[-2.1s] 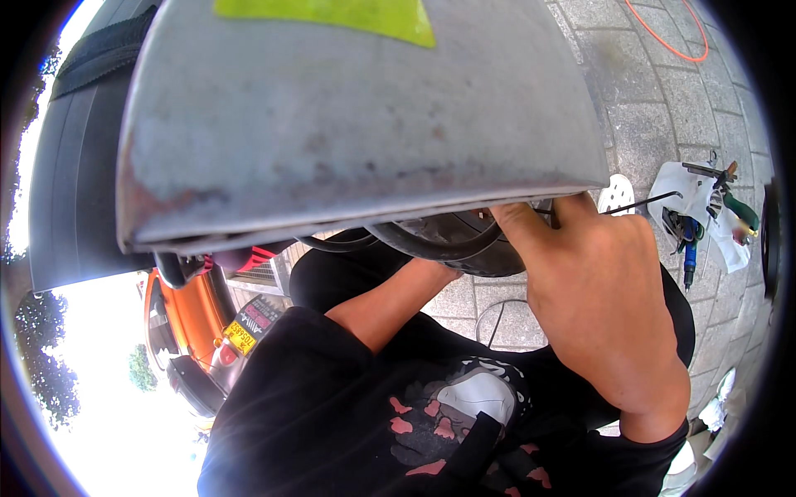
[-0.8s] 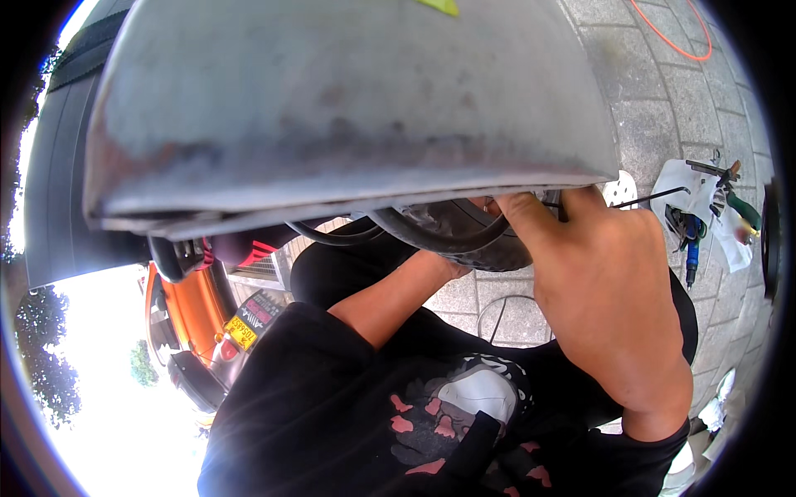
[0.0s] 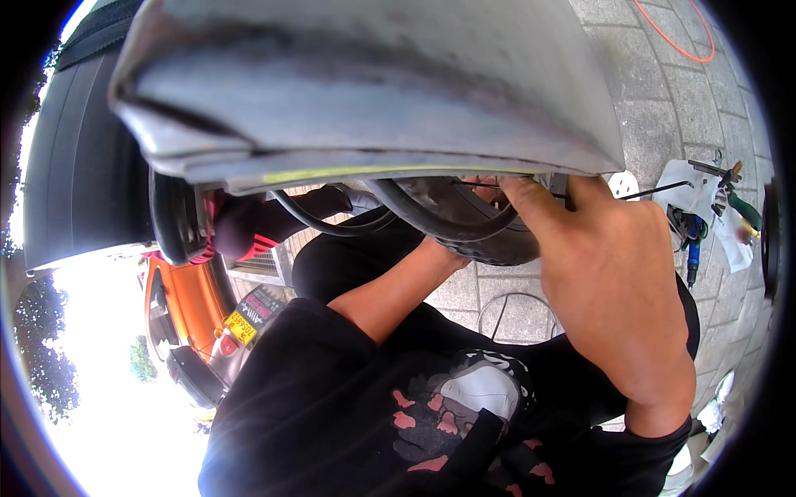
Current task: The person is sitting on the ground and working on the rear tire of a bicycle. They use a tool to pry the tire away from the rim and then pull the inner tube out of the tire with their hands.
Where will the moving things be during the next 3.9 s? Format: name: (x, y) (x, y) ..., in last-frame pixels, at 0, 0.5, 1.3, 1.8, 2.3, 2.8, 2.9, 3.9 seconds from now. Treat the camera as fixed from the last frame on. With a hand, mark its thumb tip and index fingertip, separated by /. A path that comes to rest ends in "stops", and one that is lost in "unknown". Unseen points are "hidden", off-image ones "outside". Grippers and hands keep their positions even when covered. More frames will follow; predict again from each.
thin black wheel spoke: (623, 198) (623, 197) (623, 193) (620, 190) (579, 187) (550, 261) (531, 262) (512, 278)
left hand: (509, 194)/(514, 188) (450, 171)/(474, 167) (507, 186)/(519, 175) (473, 169)/(492, 163) (477, 157)/(496, 164) (479, 168)/(488, 178) (447, 159)/(473, 166) (477, 159)/(508, 172)
right hand: (568, 225)/(530, 180) (568, 227)/(534, 183) (565, 227)/(529, 181) (559, 227)/(522, 180) (632, 254)/(616, 211) (580, 293)/(571, 280) (570, 291)/(562, 273) (527, 188)/(522, 202)

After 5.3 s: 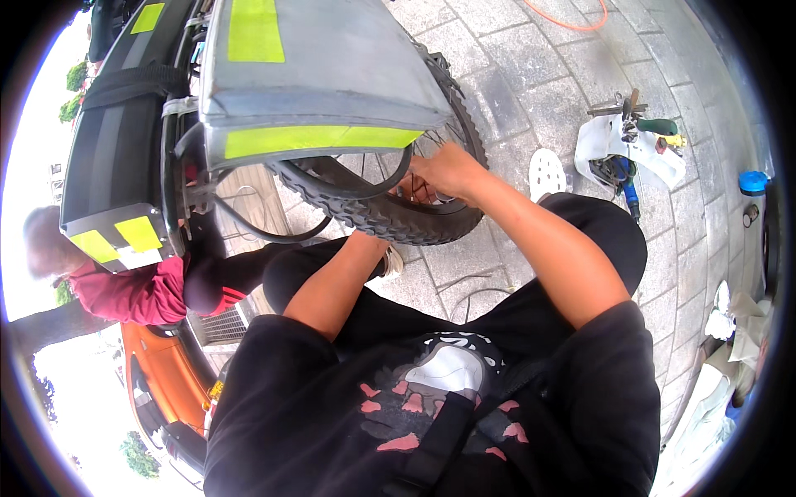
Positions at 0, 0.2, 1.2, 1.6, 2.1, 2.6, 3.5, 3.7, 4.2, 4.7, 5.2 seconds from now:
round silver spoke wrench: hidden (449, 197) (447, 182) (451, 189) (444, 186) (442, 189) (446, 196) (447, 196) (435, 195) (431, 196) (442, 197)
left hand: (398, 175)/(422, 178) (395, 169)/(423, 168) (425, 183)/(434, 181) (425, 189)/(432, 179) (426, 188)/(434, 179) (428, 185)/(430, 176) (433, 184)/(439, 185) (439, 186)/(444, 197) (417, 194)/(429, 189) (414, 190)/(433, 180) (450, 179)/(441, 189)
right hand: (411, 161)/(421, 182) (406, 166)/(417, 189) (450, 174)/(443, 162) (460, 187)/(451, 175) (454, 181)/(447, 169) (452, 185)/(447, 175) (451, 188)/(449, 183) (448, 188)/(447, 187) (441, 190)/(444, 194) (441, 198)/(443, 200) (450, 192)/(449, 197)

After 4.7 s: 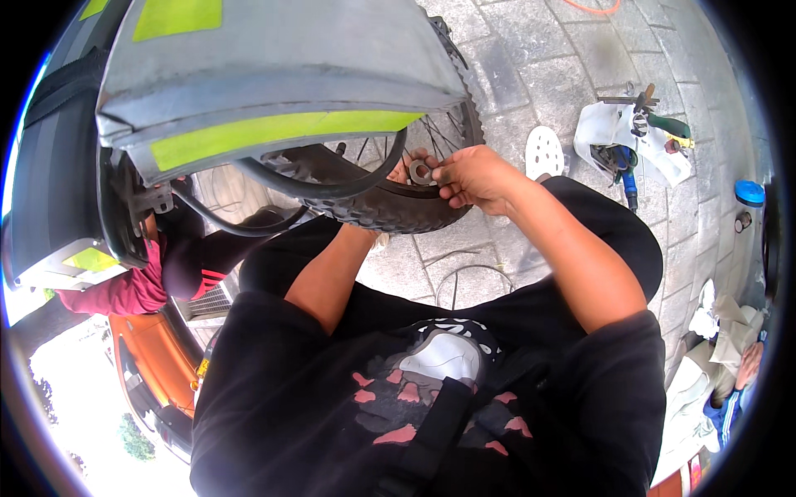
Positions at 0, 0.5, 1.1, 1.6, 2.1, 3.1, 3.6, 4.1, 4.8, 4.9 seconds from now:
round silver spoke wrench: (422, 173) (433, 174) (431, 171) (427, 167) (431, 168) (408, 164) (396, 161) (424, 166) (432, 173) (433, 173)
left hand: (402, 165)/(424, 154) (444, 155)/(432, 164) (430, 154)/(411, 173) (405, 162)/(416, 167) (406, 159)/(425, 152) (375, 165)/(384, 160) (390, 154)/(401, 145) (413, 156)/(417, 145) stops
right hand: (433, 175)/(435, 177) (442, 169)/(441, 173) (440, 166)/(443, 172) (436, 166)/(439, 171) (446, 168)/(446, 171) (442, 170)/(436, 167) (453, 162)/(446, 159) (426, 149)/(429, 163) (430, 160)/(434, 165) (429, 160)/(435, 167)

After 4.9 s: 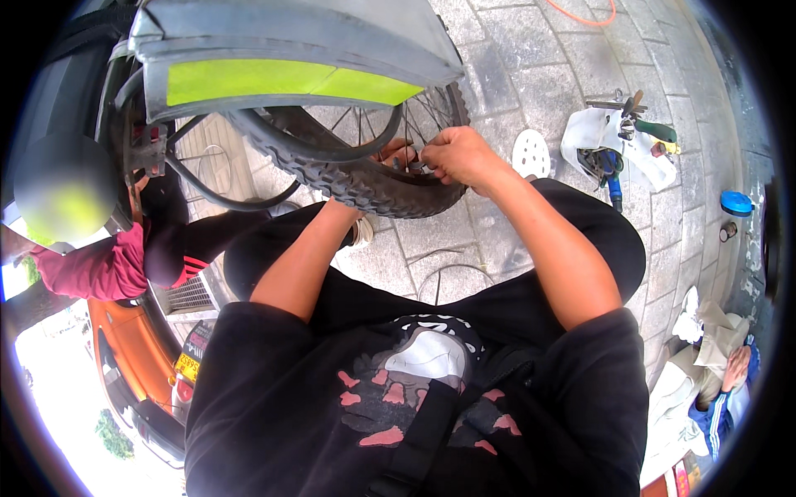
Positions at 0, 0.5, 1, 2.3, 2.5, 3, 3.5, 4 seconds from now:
left hand: (406, 153)/(410, 145) (388, 153)/(405, 152) (402, 154)/(406, 154) (387, 153)/(417, 145) (396, 158)/(423, 152) (392, 157)/(414, 146) (420, 146)/(423, 161) (378, 137)/(401, 145)
right hand: (422, 153)/(427, 161) (417, 157)/(431, 171) (430, 158)/(437, 166) (425, 159)/(434, 171) (424, 159)/(435, 168) (426, 162)/(431, 178) (427, 163)/(427, 175) (422, 158)/(424, 169)

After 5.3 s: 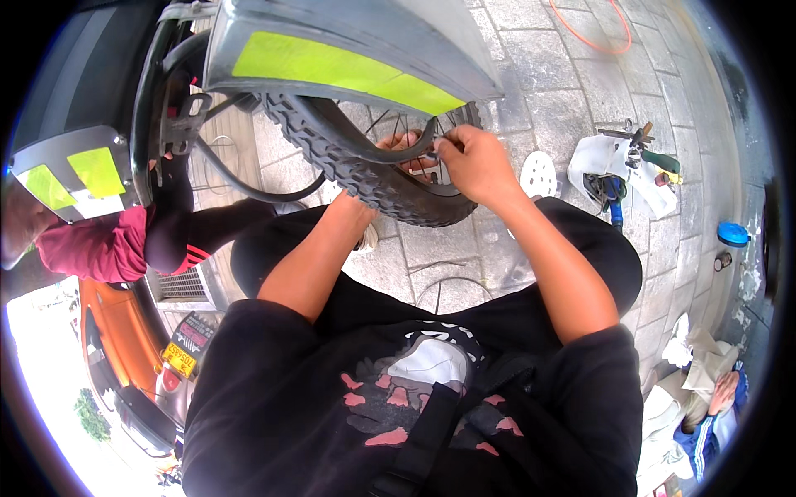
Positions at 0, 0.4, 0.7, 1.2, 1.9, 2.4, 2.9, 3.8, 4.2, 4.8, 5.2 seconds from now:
round silver spoke wrench: (443, 171) (427, 168) (422, 168) (425, 167) (429, 176) (415, 166) (415, 167) (431, 175) (417, 165) (430, 155) (413, 159)
left hand: (404, 136)/(414, 140) (407, 133)/(414, 142) (411, 134)/(422, 148) (421, 136)/(427, 152) (443, 147)/(430, 170) (388, 163)/(412, 158) (401, 153)/(422, 160) (434, 152)/(419, 169) (390, 133)/(413, 143) (387, 133)/(403, 135) (389, 138)/(412, 156)
right hand: (443, 140)/(450, 147) (430, 162)/(442, 180) (426, 168)/(445, 175) (424, 166)/(439, 181) (436, 168)/(436, 175) (425, 168)/(426, 184) (423, 171)/(432, 186) (428, 175)/(425, 172) (424, 162)/(424, 169) (435, 127)/(430, 141) (421, 152)/(420, 166)

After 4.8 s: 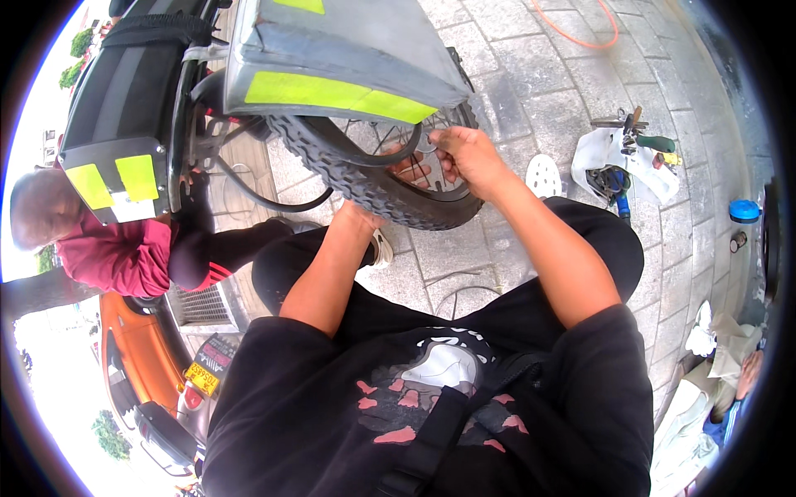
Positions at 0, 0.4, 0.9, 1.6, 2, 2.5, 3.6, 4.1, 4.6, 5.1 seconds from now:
round silver spoke wrench: (430, 165) (415, 170) (422, 173) (427, 181) (426, 182) (414, 175) (426, 187) (424, 181) (429, 186) (432, 187)
left hand: (390, 148)/(406, 149) (392, 153)/(415, 168) (400, 161)/(407, 170) (415, 166)/(411, 173) (413, 165)/(418, 175) (399, 166)/(421, 166) (435, 162)/(425, 182) (403, 149)/(417, 165) (415, 174)/(427, 177) (427, 178)/(435, 182)
right hand: (433, 139)/(429, 152) (421, 163)/(422, 176) (424, 171)/(434, 187) (427, 177)/(436, 189) (433, 177)/(439, 186) (426, 178)/(431, 191) (429, 183)/(433, 191) (433, 178)/(436, 191) (434, 178)/(442, 192) (437, 178)/(445, 185)

